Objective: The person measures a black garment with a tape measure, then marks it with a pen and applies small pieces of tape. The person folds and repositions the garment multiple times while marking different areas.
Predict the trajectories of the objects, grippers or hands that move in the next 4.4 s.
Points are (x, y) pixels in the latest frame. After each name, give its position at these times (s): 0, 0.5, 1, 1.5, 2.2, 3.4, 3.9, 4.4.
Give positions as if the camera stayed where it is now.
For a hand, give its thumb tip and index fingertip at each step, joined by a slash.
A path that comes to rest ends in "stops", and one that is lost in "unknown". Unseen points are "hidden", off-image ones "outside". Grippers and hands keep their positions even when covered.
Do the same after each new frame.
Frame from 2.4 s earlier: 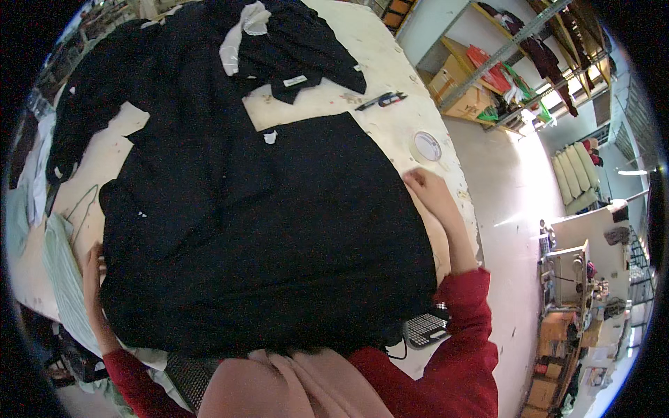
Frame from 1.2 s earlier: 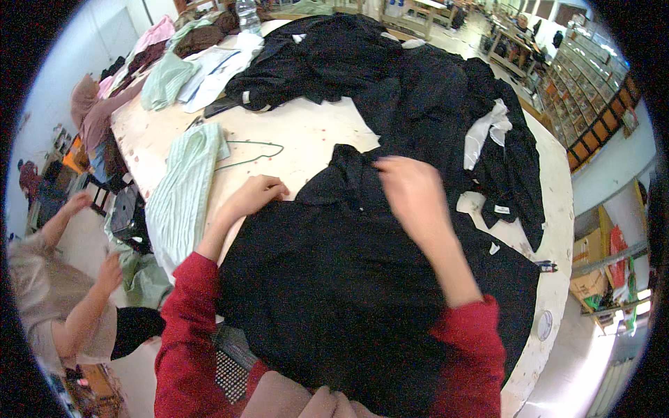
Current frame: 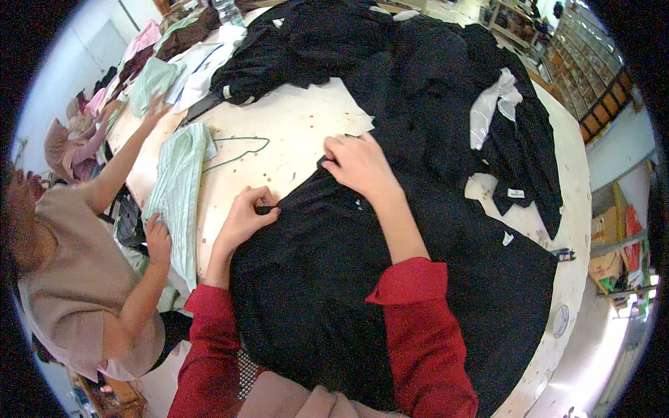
black garment: (371, 282) (411, 289) (423, 293) (425, 296) (464, 350) (464, 350) (464, 350) (441, 341)
left hand: (276, 212)/(268, 208) (271, 210)/(266, 207) (273, 188)/(262, 199) (270, 186)/(264, 184) (307, 155)/(308, 135) (268, 218)/(270, 191) (268, 191)/(270, 177) (272, 166)/(272, 170)
right hand: (326, 159)/(331, 154) (311, 166)/(311, 163) (303, 159)/(303, 157) (314, 149)/(314, 146) (542, 248)/(550, 239) (530, 360)/(527, 363) (529, 368)/(525, 369) (531, 352)/(530, 357)

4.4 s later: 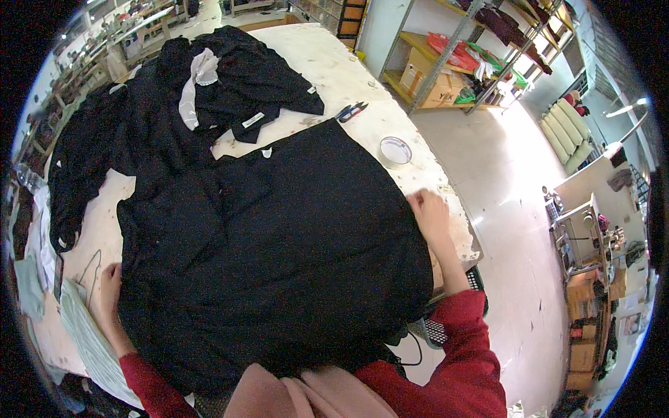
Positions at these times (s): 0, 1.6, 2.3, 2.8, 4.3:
black garment: (280, 261) (256, 265) (218, 292) stops
multicolored tape measure: hidden hidden hidden (239, 397) (231, 320)
left hand: (119, 264)/(123, 267) (124, 279)/(128, 285) (260, 359)/(258, 356) (254, 411)/(251, 406) (227, 342)/(228, 320)
right hand: (408, 196)/(415, 199) (420, 211)/(425, 215) (373, 220)/(377, 189) (318, 281)/(299, 244) (242, 314)/(241, 300)

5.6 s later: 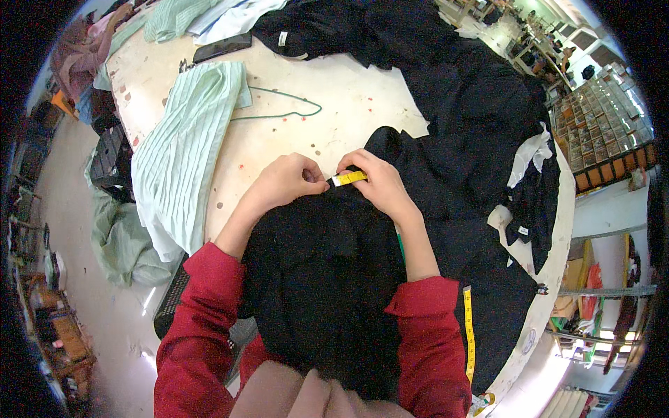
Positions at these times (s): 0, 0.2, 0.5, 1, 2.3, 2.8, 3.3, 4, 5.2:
black garment: (361, 261) (358, 265) (357, 266) (356, 267) (382, 285) stops
multicolored tape measure: (351, 179) (351, 178) (352, 175) (352, 173) (428, 281) (469, 326) (458, 318) (470, 326) (450, 326)
left hand: (324, 187)/(317, 185) (321, 191)/(318, 184) (318, 196)/(317, 183) (323, 181)/(316, 182) (308, 170)/(310, 166) (294, 157)/(292, 152) stops
right hand: (352, 179)/(343, 168) (351, 178)/(344, 167) (353, 178)/(340, 167) (350, 173)/(340, 160) (457, 323)/(452, 316) (517, 377)/(515, 374) (502, 360)/(505, 358) (510, 390)/(514, 387) (489, 374)/(498, 363)

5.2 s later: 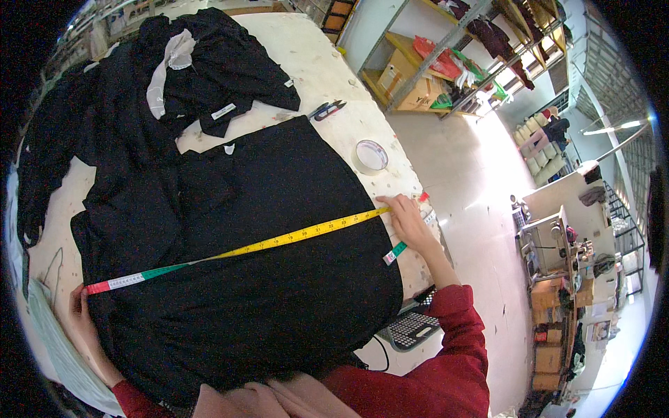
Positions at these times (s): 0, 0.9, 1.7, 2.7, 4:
multicolored tape measure: (267, 245) (259, 230) (264, 229) (261, 227) (255, 232)
right hand: (387, 217)/(380, 201) (377, 193)/(374, 192) (375, 202)/(379, 203) (367, 203)/(365, 193) (369, 194)/(359, 191)

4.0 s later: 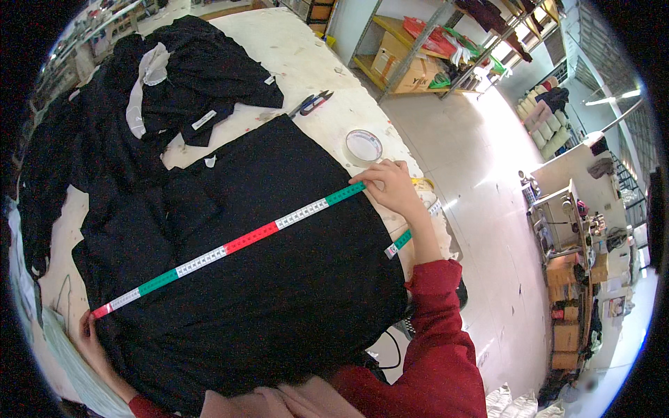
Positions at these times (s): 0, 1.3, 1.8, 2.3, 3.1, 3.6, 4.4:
multicolored tape measure: (251, 238) (250, 232) (286, 222) (271, 236) (253, 250) (252, 247) (255, 237)
right hand: (365, 187)/(354, 185) (364, 177)/(362, 170) (340, 184)/(350, 180) (347, 178)/(357, 176) (370, 194)/(375, 187) (366, 204)/(360, 194) (369, 182)/(367, 177)

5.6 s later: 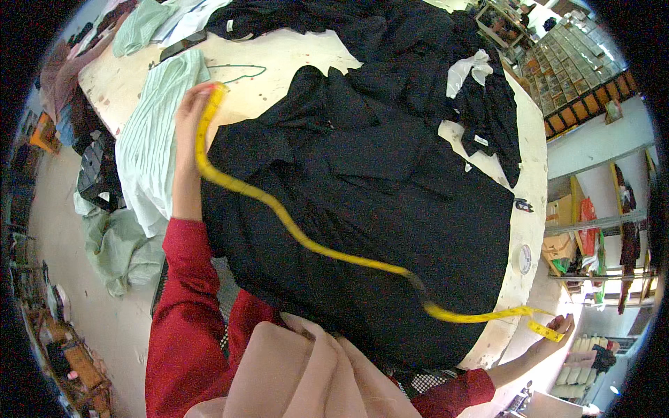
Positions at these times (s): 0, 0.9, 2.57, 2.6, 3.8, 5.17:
black garment: (366, 219) (366, 219) (366, 219) (366, 219) (349, 227) (360, 218)
multicolored tape measure: (340, 256) (391, 286) (517, 165) stops
left hand: (205, 89)/(210, 83) (335, 276)/(348, 284) (246, 177)/(251, 154) (235, 175)/(242, 155) (167, 202)/(169, 204) (223, 136)/(220, 139)
right hand: (568, 320)/(566, 315) (426, 284)/(434, 259) (472, 277)/(490, 255) (469, 279)/(487, 254) (398, 348)/(400, 322) (288, 185)/(292, 177)

